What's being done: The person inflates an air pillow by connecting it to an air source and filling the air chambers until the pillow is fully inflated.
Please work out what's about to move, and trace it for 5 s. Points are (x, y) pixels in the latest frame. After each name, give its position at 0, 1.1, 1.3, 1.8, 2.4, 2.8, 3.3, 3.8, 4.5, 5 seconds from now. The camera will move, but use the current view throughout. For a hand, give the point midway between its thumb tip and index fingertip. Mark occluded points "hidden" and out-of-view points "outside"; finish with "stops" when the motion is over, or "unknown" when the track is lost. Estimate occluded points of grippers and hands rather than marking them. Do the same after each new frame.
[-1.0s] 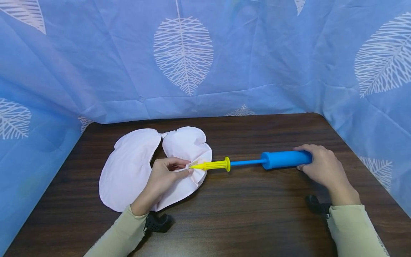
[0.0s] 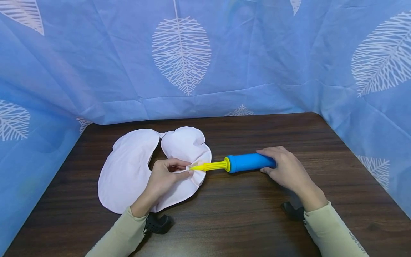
blue and yellow hand air pump: (239, 163) (264, 161) (269, 161) (270, 161) (262, 162) (241, 165) (240, 164) (258, 162) (274, 161) (272, 161)
right hand: (264, 160) (293, 157) (298, 157) (300, 157) (292, 158) (269, 161) (266, 161) (289, 159) (305, 158) (302, 158)

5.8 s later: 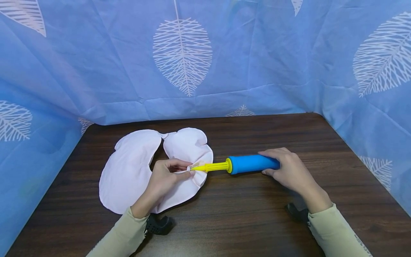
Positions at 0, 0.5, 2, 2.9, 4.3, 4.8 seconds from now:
blue and yellow hand air pump: (241, 164) (243, 164) (264, 162) (242, 164) (260, 162) (240, 164)
right hand: (266, 162) (272, 161) (294, 160) (270, 162) (291, 158) (266, 162)

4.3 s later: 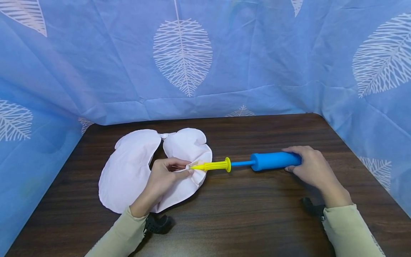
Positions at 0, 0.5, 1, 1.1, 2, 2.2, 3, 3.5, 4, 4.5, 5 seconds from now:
blue and yellow hand air pump: (260, 162) (240, 164) (247, 163) (252, 162) (253, 163) (241, 164) (266, 162) (267, 161) (240, 164) (265, 162) (272, 162)
right hand: (290, 158) (266, 162) (277, 160) (283, 160) (282, 160) (267, 162) (297, 159) (297, 158) (266, 162) (295, 159) (302, 158)

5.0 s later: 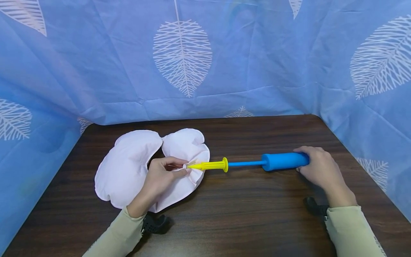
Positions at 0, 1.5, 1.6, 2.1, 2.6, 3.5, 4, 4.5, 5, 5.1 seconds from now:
blue and yellow hand air pump: (271, 162) (270, 162) (263, 162) (240, 165) (268, 162) (249, 163) (268, 161) (239, 164) (262, 162) (267, 162)
right hand: (301, 158) (299, 159) (291, 159) (266, 163) (296, 159) (278, 161) (296, 159) (264, 163) (292, 159) (296, 159)

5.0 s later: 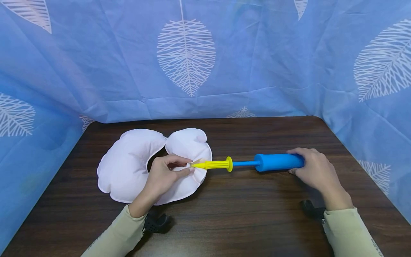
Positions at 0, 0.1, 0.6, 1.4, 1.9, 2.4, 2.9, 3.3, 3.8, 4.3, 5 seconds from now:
blue and yellow hand air pump: (264, 163) (269, 163) (248, 163) (261, 163) (261, 163) (242, 165) (263, 163) (260, 163) (242, 166) (268, 164) (243, 165)
right hand: (294, 161) (298, 160) (275, 161) (290, 161) (288, 161) (266, 164) (292, 161) (287, 160) (267, 164) (297, 161) (267, 164)

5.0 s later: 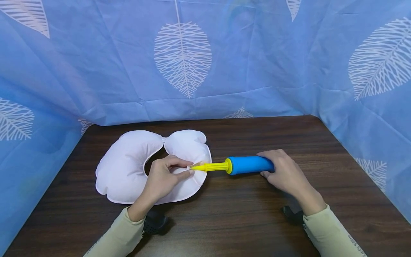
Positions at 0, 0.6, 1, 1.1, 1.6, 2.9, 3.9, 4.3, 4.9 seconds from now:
blue and yellow hand air pump: (241, 165) (261, 164) (268, 163) (262, 163) (241, 165) (241, 165) (267, 162) (240, 164) (270, 163)
right hand: (265, 163) (290, 161) (296, 159) (291, 159) (265, 163) (267, 162) (293, 159) (265, 163) (298, 159)

